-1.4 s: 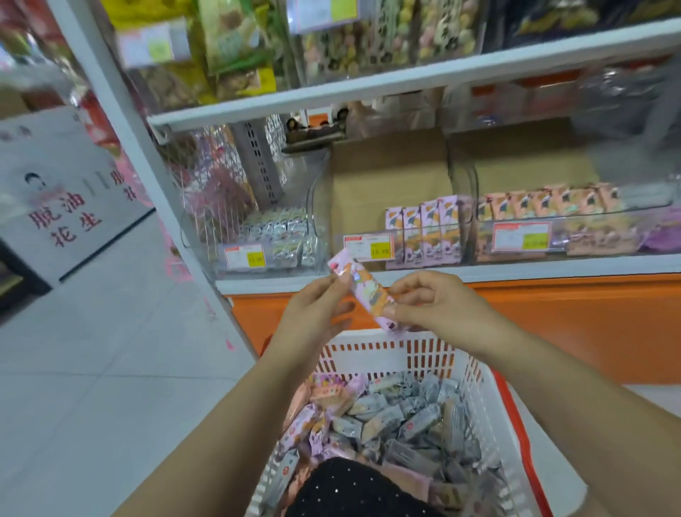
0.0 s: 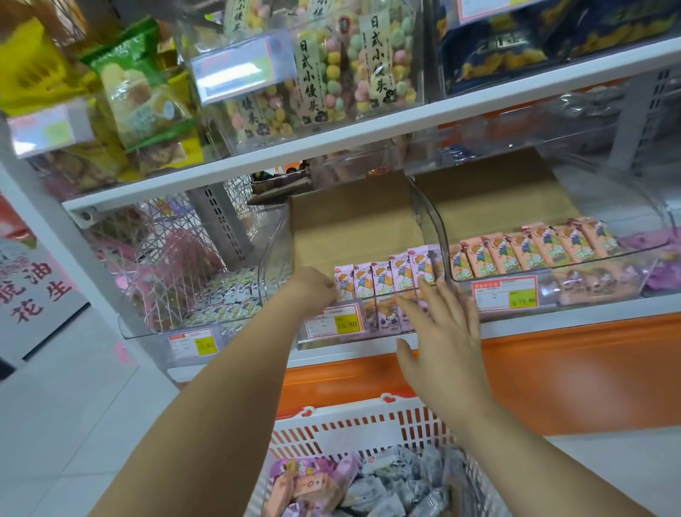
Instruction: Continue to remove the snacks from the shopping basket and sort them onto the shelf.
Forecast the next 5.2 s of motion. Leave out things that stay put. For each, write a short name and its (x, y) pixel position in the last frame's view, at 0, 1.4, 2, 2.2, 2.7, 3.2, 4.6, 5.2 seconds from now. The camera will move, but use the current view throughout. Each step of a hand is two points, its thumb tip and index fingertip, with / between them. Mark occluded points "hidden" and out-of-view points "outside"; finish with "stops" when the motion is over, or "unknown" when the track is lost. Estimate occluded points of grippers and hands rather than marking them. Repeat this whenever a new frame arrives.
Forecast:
pink cartoon snack bar: hidden (297, 516) (342, 452) (328, 399) (333, 293) (319, 262) (325, 296) (325, 296)
left hand: (335, 289)/(338, 295) outside/(291, 499) (338, 442)/(332, 392) (317, 358)/(293, 321) (345, 308)/(348, 296) (318, 272)/(304, 251) (287, 416)/(299, 404) (311, 486)/(320, 459)
right hand: (400, 347)/(396, 301) outside (360, 456)/(359, 438) (357, 426)/(364, 407) (365, 326)/(363, 306) (390, 336)/(381, 296) (375, 478)/(365, 444) (368, 467)/(367, 441)

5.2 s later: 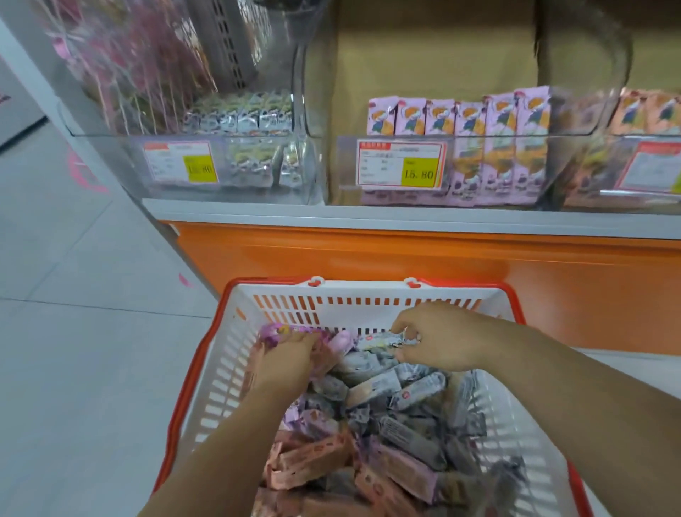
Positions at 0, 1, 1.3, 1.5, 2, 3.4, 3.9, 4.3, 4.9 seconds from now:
pink cartoon snack bar: hidden (365, 341) (367, 307) (394, 259) (430, 133) (348, 139) (345, 150) stops
left hand: (308, 352)/(318, 330) (347, 345)/(353, 319) (344, 325)/(336, 290) (336, 279)/(289, 249) (517, 127)/(410, 116) (342, 102)/(348, 104) (337, 285)/(355, 274) (298, 375)/(299, 352) (298, 399)/(282, 375)
right hand: (391, 348)/(386, 322) (375, 332)/(379, 292) (383, 330)/(383, 294) (424, 287)/(444, 252) (434, 214)/(459, 133) (467, 203)/(457, 145) (439, 327)/(426, 305) (400, 393)/(391, 370) (377, 423)/(366, 421)

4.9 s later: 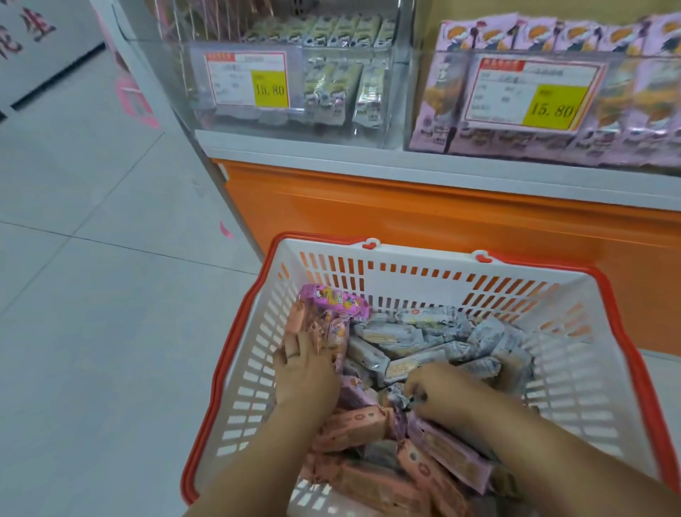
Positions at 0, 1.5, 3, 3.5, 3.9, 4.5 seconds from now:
pink cartoon snack bar: (336, 339) (423, 275) outside stops
silver-green snack bar: hidden hidden hidden hidden (497, 341) (517, 352)
left hand: (337, 365)/(321, 338) (428, 294)/(426, 243) (454, 80)/(438, 33) (461, 98)/(481, 89) (501, 255)/(484, 234) (513, 247)/(493, 218)
right hand: (421, 401)/(408, 397) (447, 265)/(438, 274) outside (546, 60)/(515, 45) (537, 364)/(517, 356) (535, 385)/(560, 370)

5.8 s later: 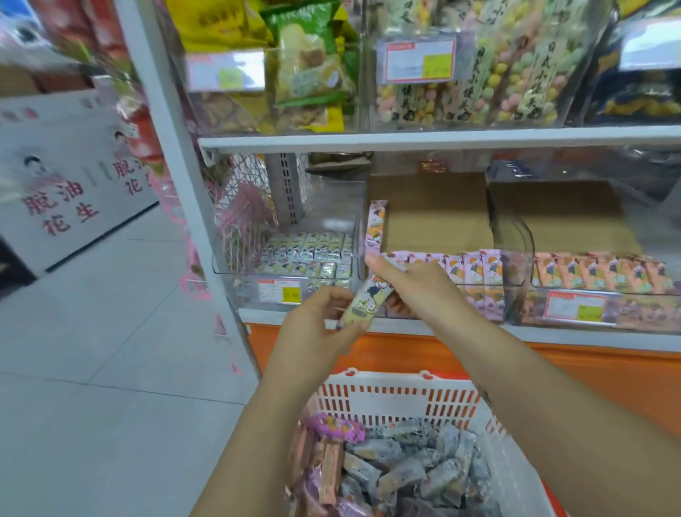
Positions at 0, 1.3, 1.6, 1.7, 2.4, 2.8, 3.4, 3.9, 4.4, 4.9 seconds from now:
silver-green snack bar: (368, 300) (342, 247) stops
silver-green snack bar: hidden hidden hidden hidden (397, 469) (393, 474) (381, 424) (358, 360) (340, 269) (318, 223)
left hand: (367, 317)/(358, 298) (342, 231)/(349, 234) (345, 236)/(353, 238) (343, 235)/(352, 236) (336, 386)/(342, 379) (348, 499)/(352, 481) (359, 422)/(363, 405) (328, 374)/(327, 352) (325, 268)/(317, 264) (317, 221)/(322, 216)
right hand: (370, 251)/(387, 293) (367, 263)/(353, 246) (365, 265)/(352, 248) (365, 265)/(352, 248) (399, 416)/(389, 415) (423, 459)/(392, 448) (374, 390)/(393, 403) (374, 308)/(379, 334) (349, 266)/(351, 292) (363, 230)/(353, 218)

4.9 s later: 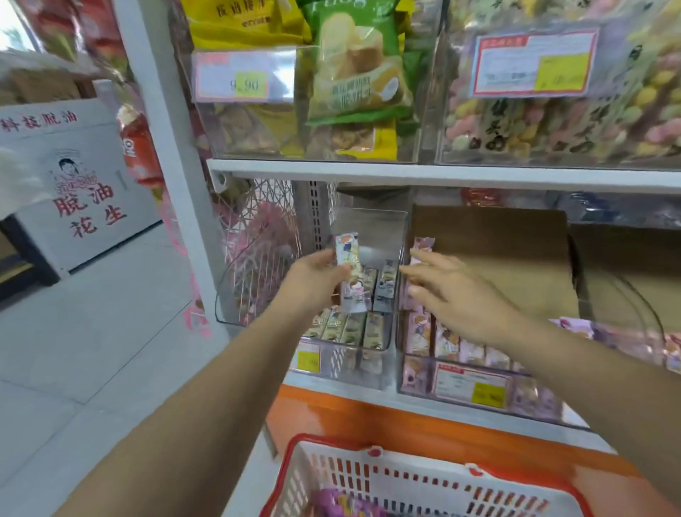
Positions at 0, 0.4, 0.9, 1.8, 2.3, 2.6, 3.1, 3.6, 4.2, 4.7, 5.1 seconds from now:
silver-green snack bar: (350, 272) (366, 274) stops
silver-green snack bar: outside outside outside outside outside outside (349, 449) (325, 343) (344, 263) (358, 273) (356, 272)
left hand: (348, 267)/(354, 260) (365, 270)/(357, 278) (367, 286)/(369, 270) outside/(388, 510) outside outside (332, 475)/(338, 444) (313, 359)/(312, 335) (335, 259)/(328, 259) (351, 276)/(347, 269) (348, 274)/(346, 264)
right hand: (408, 286)/(395, 265) (415, 285)/(392, 259) (409, 285)/(391, 256) outside outside outside (350, 475)/(370, 478) (332, 376)/(323, 349) (377, 299)/(374, 301) (377, 299)/(375, 303) (380, 321)/(368, 289)

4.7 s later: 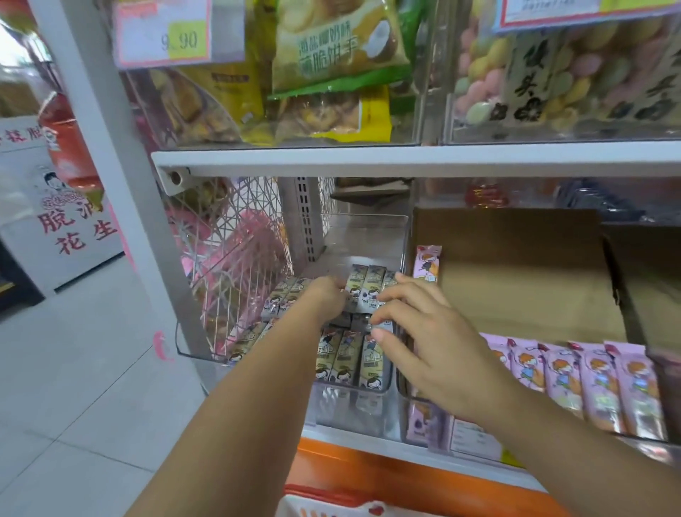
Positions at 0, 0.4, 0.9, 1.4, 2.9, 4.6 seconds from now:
silver-green snack bar: hidden hidden outside outside outside (333, 289)
left hand: (345, 293)/(341, 284) (339, 292)/(338, 279) outside/(379, 491) outside outside/(287, 460) (321, 286)/(324, 280)
right hand: (373, 326)/(372, 329) (376, 358)/(362, 312) outside outside outside (379, 319)/(376, 294)

